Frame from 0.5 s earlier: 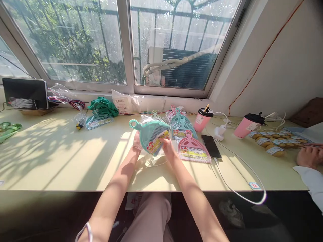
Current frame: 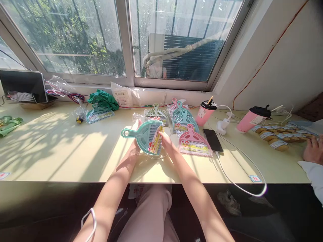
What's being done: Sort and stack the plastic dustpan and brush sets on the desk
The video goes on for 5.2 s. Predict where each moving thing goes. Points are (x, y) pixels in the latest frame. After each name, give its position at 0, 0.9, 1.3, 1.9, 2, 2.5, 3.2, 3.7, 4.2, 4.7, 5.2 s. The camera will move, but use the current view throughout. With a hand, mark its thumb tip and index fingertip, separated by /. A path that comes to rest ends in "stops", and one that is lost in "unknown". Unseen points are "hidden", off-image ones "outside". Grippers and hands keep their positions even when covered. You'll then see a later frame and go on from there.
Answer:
teal dustpan and brush set: (148, 136) (172, 123) (171, 123) (166, 119) (167, 119) (166, 119) (167, 121) (151, 119) (155, 124) stops
clear plastic bag: hidden (170, 130) (169, 130) (165, 130) (165, 130) (164, 131) (165, 131) (150, 127) (155, 128) stops
right hand: (156, 131)/(157, 130) (178, 129)/(177, 126) (178, 127)/(175, 126) (168, 128)/(174, 127) (170, 128)/(175, 127) (170, 128)/(175, 127) (169, 128)/(174, 128) (170, 129)/(168, 122) (166, 128)/(166, 130) (167, 126)/(169, 127) (167, 126)/(167, 127)

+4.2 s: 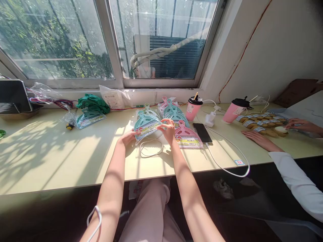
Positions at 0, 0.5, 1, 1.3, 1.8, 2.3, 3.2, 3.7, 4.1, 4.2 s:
teal dustpan and brush set: (147, 124) (150, 124) (149, 124) (148, 125) (148, 124) (152, 120) (153, 119) (148, 121) hidden hidden
left hand: (142, 132)/(140, 128) (146, 134)/(145, 130) (144, 133)/(143, 128) (143, 135)/(143, 129) (143, 134)/(143, 128) (145, 133)/(145, 125) (147, 127)/(144, 123) (142, 126)/(141, 125) unknown
right hand: (157, 127)/(158, 128) (158, 125)/(160, 125) (158, 124)/(159, 125) (157, 126)/(155, 129) (158, 126)/(157, 124) (161, 124)/(163, 125) (162, 126)/(162, 124) (164, 121)/(162, 121) (146, 137)/(142, 129) (146, 137)/(142, 130)

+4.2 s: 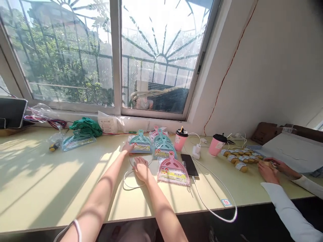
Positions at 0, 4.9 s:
teal dustpan: (78, 141) (126, 144)
right hand: (134, 166)/(132, 157) (151, 158)/(151, 154)

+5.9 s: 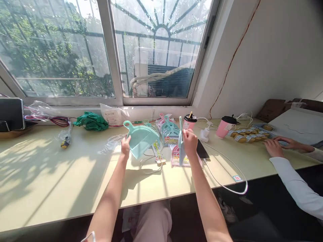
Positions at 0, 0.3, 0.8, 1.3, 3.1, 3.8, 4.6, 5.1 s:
teal dustpan: (141, 139) (149, 154) (132, 136) (147, 143) (152, 142) (138, 136) (150, 137) (149, 139)
small teal brush: (181, 140) (180, 146) (180, 144) (151, 145) (154, 143) (143, 138) (152, 139) (152, 140)
yellow label card: (158, 153) (158, 153) (158, 153) (158, 153) (158, 153) (148, 144) (153, 146) (152, 146)
left hand: (131, 136)/(132, 136) (141, 145)/(138, 148) (120, 137)/(122, 140) (138, 137)/(142, 138) (150, 142)/(149, 136) (137, 139)/(131, 136) (149, 146)/(143, 138) (152, 144)/(146, 136)
right hand: (183, 132)/(181, 138) (182, 144)/(182, 138) (181, 139)/(181, 139) (156, 134)/(156, 139) unknown

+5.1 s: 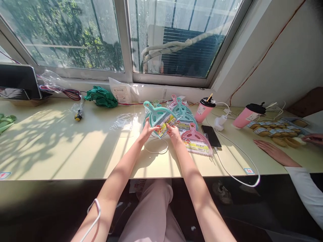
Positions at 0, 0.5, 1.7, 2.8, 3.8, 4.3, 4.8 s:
teal dustpan: (159, 119) (164, 118) (150, 126) (159, 118) (157, 122) (159, 124) (151, 127)
small teal brush: (161, 121) (165, 119) (152, 126) (161, 120) (159, 123) (160, 124) (153, 127)
yellow label card: (166, 126) (169, 124) (158, 129) (164, 125) (163, 126) (164, 126) (159, 129)
clear plastic bag: (125, 122) (123, 122) (128, 113) (140, 97) (129, 106) (137, 110) (128, 111)
left hand: (161, 125)/(156, 116) (137, 124)/(134, 120) (123, 115)/(125, 113) (131, 112)/(127, 107) (122, 109)/(131, 106) (142, 114)/(136, 109) (118, 114)/(130, 111)
right hand: (165, 122)/(167, 124) (167, 122)/(170, 123) (158, 126)/(161, 126) (164, 123)/(165, 124) (163, 124)/(165, 125) (165, 125)/(166, 125) (158, 125)/(161, 126)

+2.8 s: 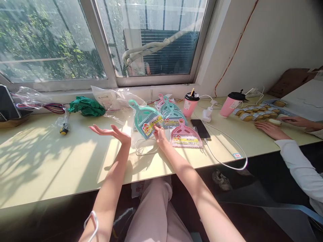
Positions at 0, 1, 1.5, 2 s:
teal dustpan: (147, 120) (146, 124) (148, 125) (140, 130)
small teal brush: (149, 122) (148, 124) (149, 125) (142, 130)
yellow label card: (153, 126) (152, 127) (153, 127) (147, 131)
clear plastic bag: (123, 102) (113, 113) (123, 116) (114, 118)
left hand: (116, 118)/(112, 114) (107, 117)/(117, 113) (128, 119)/(123, 115) (105, 122)/(117, 117)
right hand: (153, 124)/(154, 124) (152, 125)/(154, 126) (154, 125)/(155, 126) (147, 127)/(149, 128)

